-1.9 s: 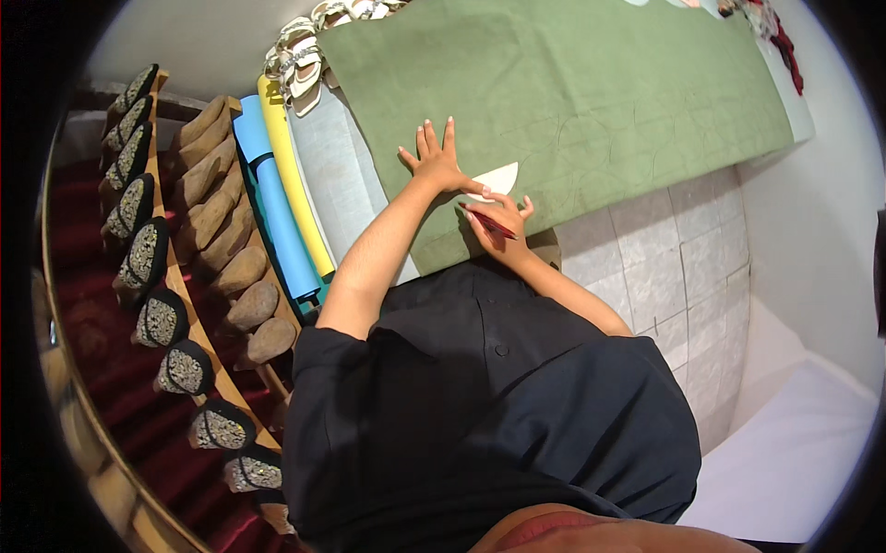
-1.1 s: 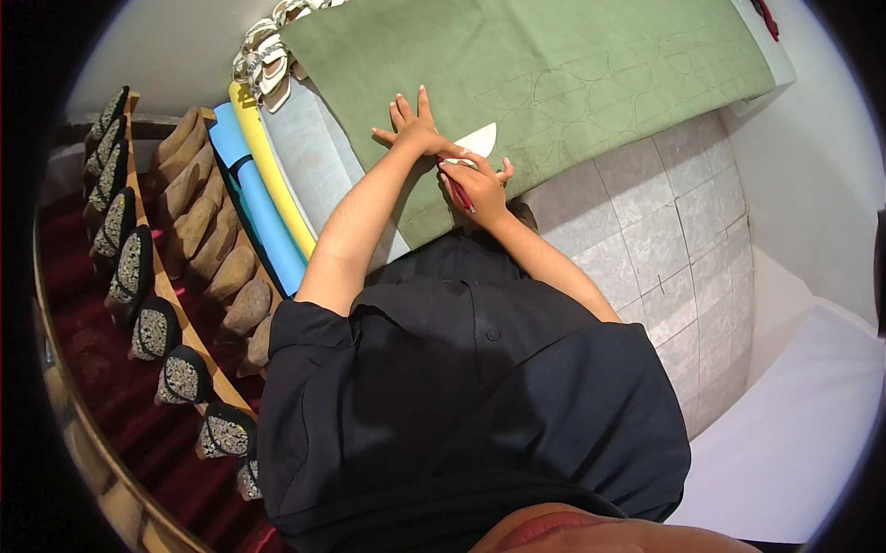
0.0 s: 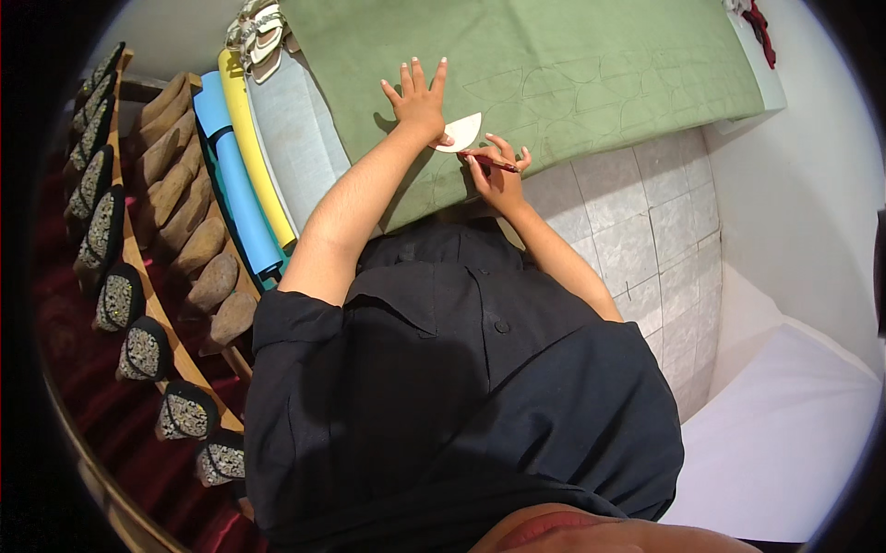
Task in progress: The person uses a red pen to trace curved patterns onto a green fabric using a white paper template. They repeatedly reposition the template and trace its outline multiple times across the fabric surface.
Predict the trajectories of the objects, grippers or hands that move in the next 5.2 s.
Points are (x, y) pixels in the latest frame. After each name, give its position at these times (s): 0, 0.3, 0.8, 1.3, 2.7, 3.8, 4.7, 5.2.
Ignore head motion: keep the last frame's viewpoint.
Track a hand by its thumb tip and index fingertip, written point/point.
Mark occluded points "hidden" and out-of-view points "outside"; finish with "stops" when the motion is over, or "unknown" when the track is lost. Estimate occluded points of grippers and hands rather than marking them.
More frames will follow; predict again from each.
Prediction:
white semicircular paper template: (460, 133) (461, 132) (457, 134) (457, 135) hidden (455, 138) (444, 138) (442, 112)
red pen: (491, 163) (494, 153) (494, 141) (501, 134) (506, 130) (533, 81) (546, 92) (527, 87)
right hand: (468, 160)/(468, 154) (468, 157)/(469, 152) (474, 149)/(473, 146) (480, 144)/(481, 140) (485, 128)/(485, 124) (513, 85)/(513, 83) (529, 89)/(527, 80) (520, 91)/(517, 73)

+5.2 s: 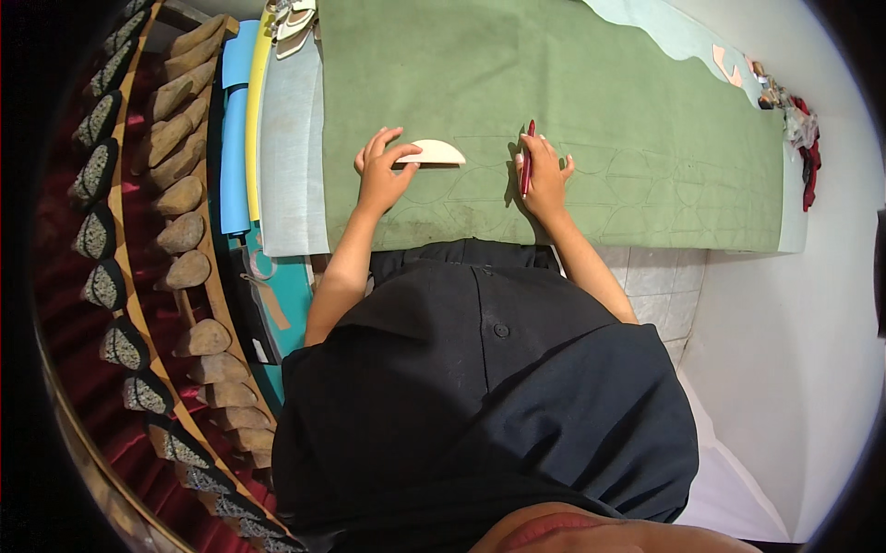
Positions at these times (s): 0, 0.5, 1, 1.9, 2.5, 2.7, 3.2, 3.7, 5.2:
red pen: (527, 156) (517, 151) (496, 146) (481, 154) stops
left hand: (416, 162)/(416, 149) (421, 169)/(415, 143) (422, 168)/(416, 146) (425, 169)/(419, 147) (427, 169)/(420, 147) (427, 168)/(419, 147) (427, 168)/(419, 147) (428, 168)/(420, 147) (431, 145)/(431, 76)
right hand: (519, 158)/(524, 138) (505, 152)/(511, 129) (487, 146)/(486, 126) (466, 166)/(473, 137) unknown

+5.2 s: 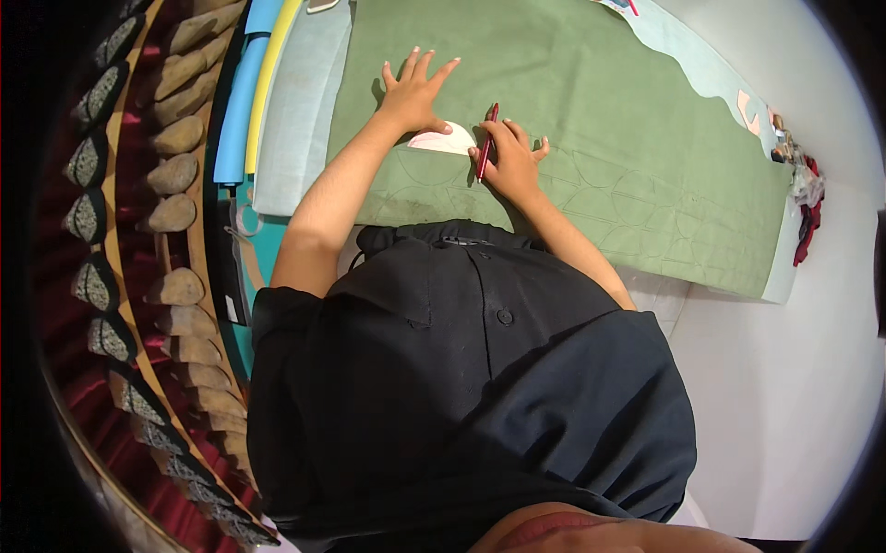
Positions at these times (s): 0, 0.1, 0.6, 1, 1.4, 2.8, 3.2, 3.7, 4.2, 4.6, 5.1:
red pen: (487, 142) (494, 144) (457, 171) (441, 172) (439, 171) (510, 167) (504, 169) (474, 164) (438, 164) (479, 163) (493, 166)
left hand: (444, 128)/(460, 59) (444, 129)/(469, 58) (445, 130)/(475, 64) (446, 130)/(474, 68) stops
right hand: (473, 150)/(483, 127) (479, 146)/(484, 126) (433, 167)/(434, 157) (418, 167)/(420, 159) (419, 167)/(421, 158) (486, 163)/(489, 161) (480, 164)/(482, 161) (455, 163)/(456, 158) (426, 164)/(422, 158) (458, 156)/(452, 146) (494, 172)/(480, 152)

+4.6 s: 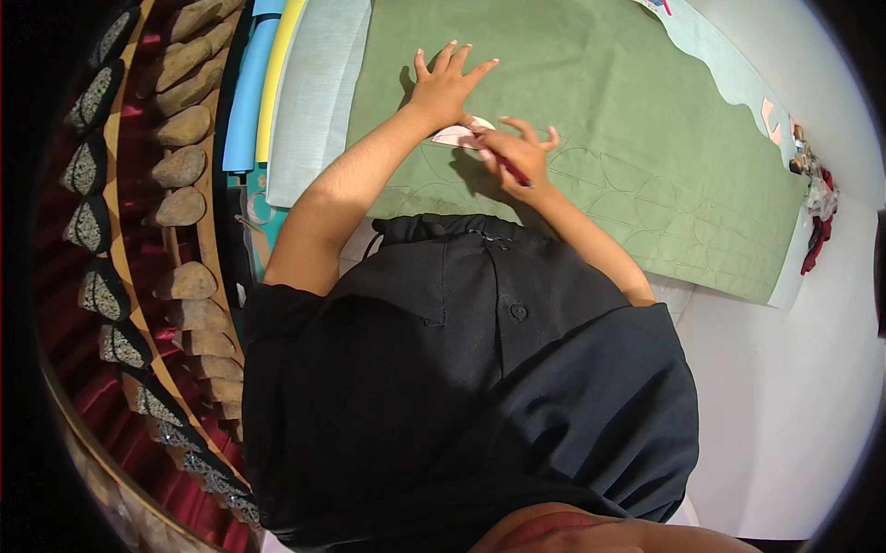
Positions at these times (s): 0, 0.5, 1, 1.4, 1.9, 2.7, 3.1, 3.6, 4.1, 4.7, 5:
red pen: (504, 160) (517, 161) (514, 168) (517, 164) (467, 93) (447, 93) (450, 90) (511, 89) (537, 136) (535, 163) (534, 162)
left hand: (471, 122)/(495, 61) (468, 124)/(485, 64) (469, 131)/(476, 97) (485, 179)/(483, 142) (486, 182)/(481, 143) (481, 179)/(479, 145) (479, 180)/(481, 145) (478, 176)/(487, 142) (473, 172)/(485, 139) stops
right hand: (483, 152)/(477, 143) (517, 167)/(504, 147) (515, 175)/(498, 151) (517, 169)/(500, 150) (450, 103)/(451, 100) (426, 114)/(440, 114) (432, 110)/(443, 102) (491, 98)/(500, 97) (516, 134)/(517, 135) (511, 154)/(513, 154) (513, 154)/(515, 155)

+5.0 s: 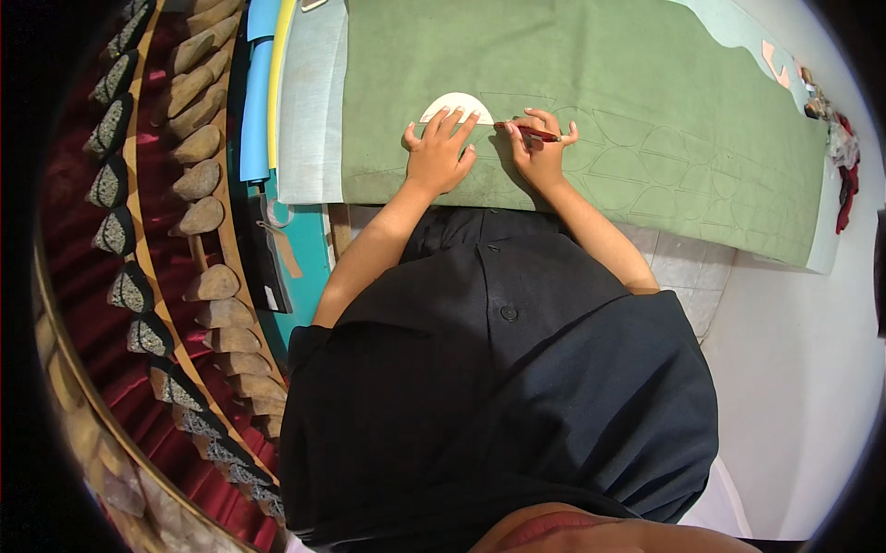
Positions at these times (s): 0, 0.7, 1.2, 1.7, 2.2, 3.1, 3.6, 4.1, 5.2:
white semicircular paper template: (457, 108) (458, 107) (467, 110) (457, 98) (458, 100) (457, 104) (457, 104) (457, 104) (398, 88)
red pen: (529, 131) (536, 132) (548, 126) (548, 126) (531, 147) (519, 159) (521, 159) (525, 159) (506, 128)
left hand: (468, 148)/(476, 117) (470, 145)/(475, 115) (463, 125)/(453, 101) (453, 107)/(440, 87) (446, 105)/(440, 88) (451, 110)/(439, 91) (452, 109)/(440, 91) (451, 110)/(440, 91) (385, 103)/(386, 96)
right hand: (506, 126)/(508, 127) (514, 122)/(516, 119) (533, 115)/(532, 101) (534, 118)/(533, 107) (505, 138)/(508, 134) (499, 149)/(499, 143) (502, 146)/(501, 140) (505, 145)/(505, 139) (495, 123)/(489, 106)

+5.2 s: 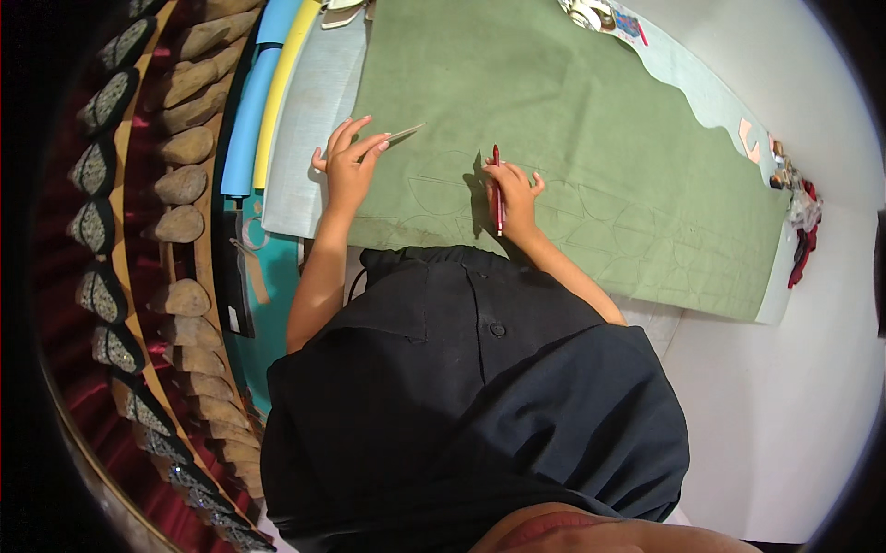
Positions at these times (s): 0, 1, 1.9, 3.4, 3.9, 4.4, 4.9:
white semicircular paper template: (401, 134) (386, 178) (385, 187) (381, 186) (378, 191) (385, 189) (389, 190)
red pen: (497, 191) (458, 157) (452, 156) (425, 190) (419, 196) (449, 184) (438, 185)
left hand: (387, 147)/(388, 140) (376, 194)/(379, 182) (391, 185)/(382, 185) (389, 213)/(330, 189) (388, 207)/(343, 183) (390, 202)/(355, 179) (392, 201)/(363, 178)
right hand: (487, 184)/(485, 168) (449, 158)/(452, 136) (445, 156)/(447, 137) (412, 203)/(404, 181) (411, 210)/(399, 187) (433, 191)/(429, 167) (421, 194)/(422, 166)

